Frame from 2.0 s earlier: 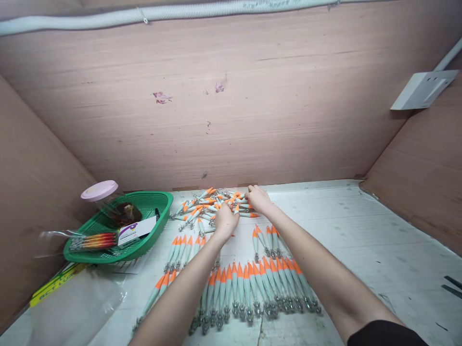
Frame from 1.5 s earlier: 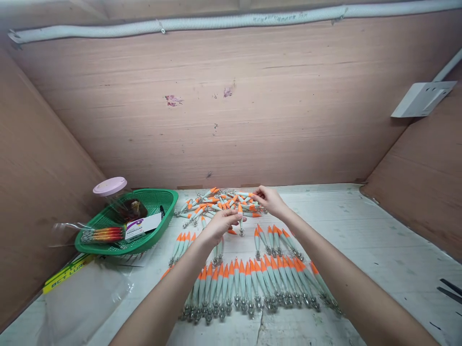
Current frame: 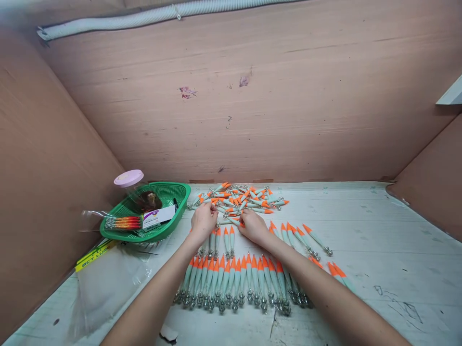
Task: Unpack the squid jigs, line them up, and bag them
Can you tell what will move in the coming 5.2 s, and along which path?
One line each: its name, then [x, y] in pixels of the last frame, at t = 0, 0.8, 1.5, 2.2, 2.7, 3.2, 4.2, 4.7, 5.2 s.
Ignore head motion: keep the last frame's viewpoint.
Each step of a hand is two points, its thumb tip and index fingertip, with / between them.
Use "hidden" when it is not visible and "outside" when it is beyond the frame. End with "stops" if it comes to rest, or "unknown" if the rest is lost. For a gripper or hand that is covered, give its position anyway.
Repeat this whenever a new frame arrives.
orange-tipped squid jig: [215, 209] [228, 217] [245, 229] [252, 233] [254, 239] stops
orange-tipped squid jig: [232, 221] [252, 206] [255, 232] [257, 234] [259, 238] stops
orange-tipped squid jig: hidden hidden hidden hidden hidden [230, 205] [233, 225] [235, 235] [239, 238]
orange-tipped squid jig: hidden hidden hidden hidden hidden [246, 197] [244, 225] [244, 234] [249, 238]
right hand: [241, 226]/[240, 226] [260, 208]/[261, 208] [261, 223]/[256, 211] [257, 226]/[252, 219] [245, 204]/[246, 206] [246, 199]/[251, 199] [238, 232]/[248, 234] [241, 229]/[248, 235] [238, 217]/[240, 216]

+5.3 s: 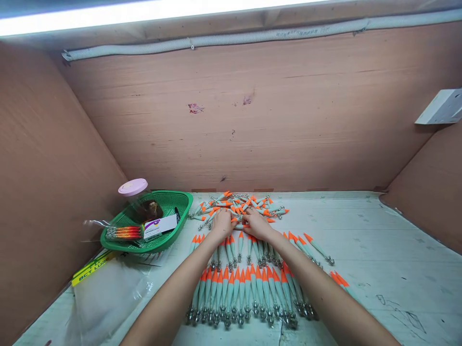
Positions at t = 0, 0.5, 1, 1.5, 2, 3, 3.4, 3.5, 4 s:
orange-tipped squid jig: hidden [236, 210] [250, 206] [253, 205] [276, 234] [261, 261] [180, 248] [159, 277] [173, 294]
orange-tipped squid jig: [240, 227] [258, 224] [289, 213] [294, 219] [290, 238] [267, 262] [224, 249] [239, 254] [374, 305]
left hand: [233, 222]/[233, 222] [242, 214]/[239, 213] [253, 210]/[255, 206] [256, 202]/[254, 194] [280, 227]/[282, 216] [269, 246]/[265, 243] [190, 243]/[186, 237] [177, 261]/[174, 255] [182, 275]/[180, 271]
right hand: [242, 228]/[243, 226] [258, 224]/[262, 222] [291, 214]/[294, 214] [298, 214]/[297, 211] [294, 233]/[286, 224] [268, 254]/[270, 249] [219, 241]/[229, 234] [233, 252]/[241, 244] [352, 284]/[363, 286]

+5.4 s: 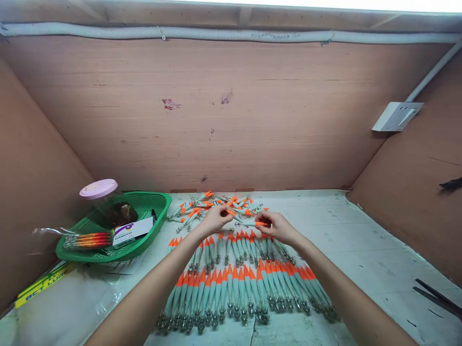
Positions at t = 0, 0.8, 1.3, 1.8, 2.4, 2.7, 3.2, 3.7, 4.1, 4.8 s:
orange-tipped squid jig: [234, 215] [277, 242] [288, 247] hidden hidden hidden hidden hidden hidden hidden
orange-tipped squid jig: [253, 223] [304, 239] [305, 244] hidden hidden hidden hidden hidden hidden hidden
orange-tipped squid jig: [220, 230] [220, 230] [220, 230] [221, 230] [218, 222] [221, 222] [225, 228] [231, 227] hidden hidden
orange-tipped squid jig: hidden hidden hidden hidden [240, 206] [250, 203] [260, 201] [265, 198] [264, 199] hidden
left hand: [234, 216]/[234, 218] [275, 230]/[276, 232] [288, 234]/[281, 227] [213, 228]/[220, 230] [218, 222]/[217, 217] [221, 222]/[216, 213] [223, 226]/[222, 218] [236, 219]/[238, 211] [252, 207]/[250, 208] [244, 197]/[243, 202]
right hand: [255, 226]/[256, 227] [296, 225]/[289, 221] [290, 231]/[291, 232] [260, 223]/[259, 225] [238, 205]/[239, 204] [249, 200]/[249, 200] [260, 195]/[266, 193] [266, 194]/[273, 190] [265, 196]/[270, 192] [257, 216]/[256, 215]

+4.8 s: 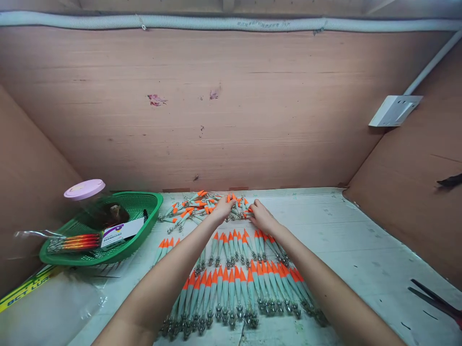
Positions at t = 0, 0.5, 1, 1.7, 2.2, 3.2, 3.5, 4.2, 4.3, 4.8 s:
orange-tipped squid jig: hidden hidden [246, 244] outside outside outside outside stops
orange-tipped squid jig: hidden hidden hidden [283, 339] outside outside outside stops
orange-tipped squid jig: [232, 201] [236, 206] [258, 237] [229, 327] outside stops
orange-tipped squid jig: hidden [251, 206] [278, 232] outside outside outside outside stops
left hand: [237, 196]/[236, 201] [242, 203]/[234, 207] [254, 229]/[258, 235] [229, 331]/[231, 315] outside outside [178, 237]/[185, 232] [203, 217]/[206, 218] [202, 214]/[205, 214] [189, 214]/[188, 211]
right hand: [251, 215]/[249, 214] [249, 207]/[250, 209] [278, 232]/[272, 226] outside outside outside [204, 232]/[201, 235] [208, 225]/[207, 225] [207, 223]/[208, 223] [213, 215]/[219, 215]

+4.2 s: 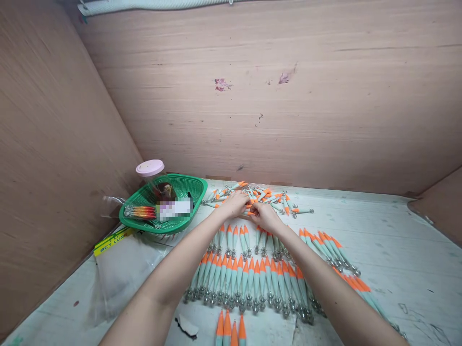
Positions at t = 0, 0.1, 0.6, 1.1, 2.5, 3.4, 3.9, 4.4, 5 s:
orange-tipped squid jig: hidden hidden [231, 200] [230, 203] [243, 210] [238, 217] [233, 224] [206, 345] [206, 338]
orange-tipped squid jig: [247, 213] [247, 213] [255, 211] [262, 231] [281, 220] [280, 216] [293, 261] outside outside
orange-tipped squid jig: hidden hidden hidden hidden hidden [267, 202] [266, 258] [261, 294] [254, 345]
orange-tipped squid jig: hidden hidden hidden hidden hidden [256, 194] [249, 208] [222, 267] outside
left hand: [245, 207]/[249, 209] [245, 204]/[248, 204] [234, 202]/[234, 199] [235, 201]/[232, 197] [251, 197]/[254, 198] [263, 196]/[264, 194] [255, 206]/[253, 212] [198, 342]/[214, 325] [197, 345]/[197, 317]
right hand: [251, 216]/[251, 215] [251, 213]/[253, 214] [270, 207]/[272, 207] [254, 209]/[249, 211] [268, 200]/[264, 204] [266, 193]/[275, 200] [267, 269]/[273, 262] outside/[268, 337] outside

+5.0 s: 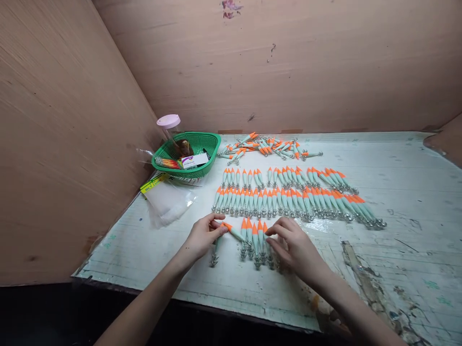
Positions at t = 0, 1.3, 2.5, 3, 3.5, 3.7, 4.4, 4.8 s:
orange-tipped squid jig: [234, 234] [231, 240] [235, 224] stops
orange-tipped squid jig: [279, 254] [291, 246] [287, 231] stops
orange-tipped squid jig: [215, 248] [280, 245] [280, 229] stops
orange-tipped squid jig: hidden hidden hidden hidden [252, 144] [247, 139] [247, 120] [259, 145]
orange-tipped squid jig: hidden hidden hidden hidden hidden hidden [299, 149] [306, 141]
left hand: [230, 228]/[227, 220] [236, 222]/[231, 216] [252, 152]/[254, 151] [263, 146]/[259, 145] [254, 140]/[255, 146] [246, 137]/[247, 141] [245, 118]/[243, 122] [258, 135]/[257, 135]
right hand: [268, 237]/[266, 239] [283, 236]/[289, 242] [278, 150]/[277, 153] [265, 148]/[268, 150] [266, 145]/[267, 147] [267, 147]/[263, 147] [300, 144]/[302, 147] [300, 136]/[301, 138]

